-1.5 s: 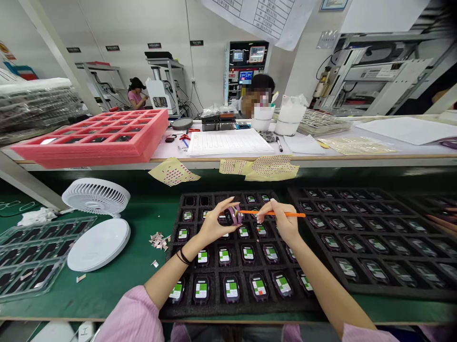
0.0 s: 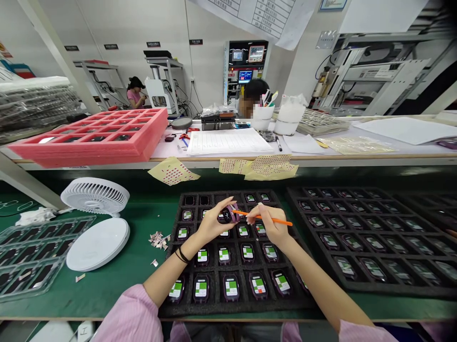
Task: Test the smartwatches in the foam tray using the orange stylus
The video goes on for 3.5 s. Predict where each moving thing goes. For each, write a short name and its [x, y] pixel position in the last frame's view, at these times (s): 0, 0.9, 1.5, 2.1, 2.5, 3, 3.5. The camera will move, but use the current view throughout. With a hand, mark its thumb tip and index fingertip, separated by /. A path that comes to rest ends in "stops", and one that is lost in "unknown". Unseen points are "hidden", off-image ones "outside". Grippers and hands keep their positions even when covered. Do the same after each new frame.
purple smartwatch: [230, 214] [233, 214] [230, 206] [221, 194] [234, 205] [231, 203] [234, 204]
orange stylus: [263, 218] [272, 215] [269, 212] [267, 203] [253, 212] [249, 210] [245, 214]
left hand: [235, 223]/[233, 197] [236, 224]/[234, 198] [232, 213]/[231, 194] [230, 200]/[228, 190] [233, 196]/[242, 202] [230, 195]/[239, 197] [232, 198]/[244, 204]
right hand: [261, 206]/[248, 221] [272, 200]/[257, 218] [269, 200]/[254, 214] [263, 199]/[253, 205] [242, 216]/[246, 224] [234, 211]/[237, 215] [239, 213]/[238, 215]

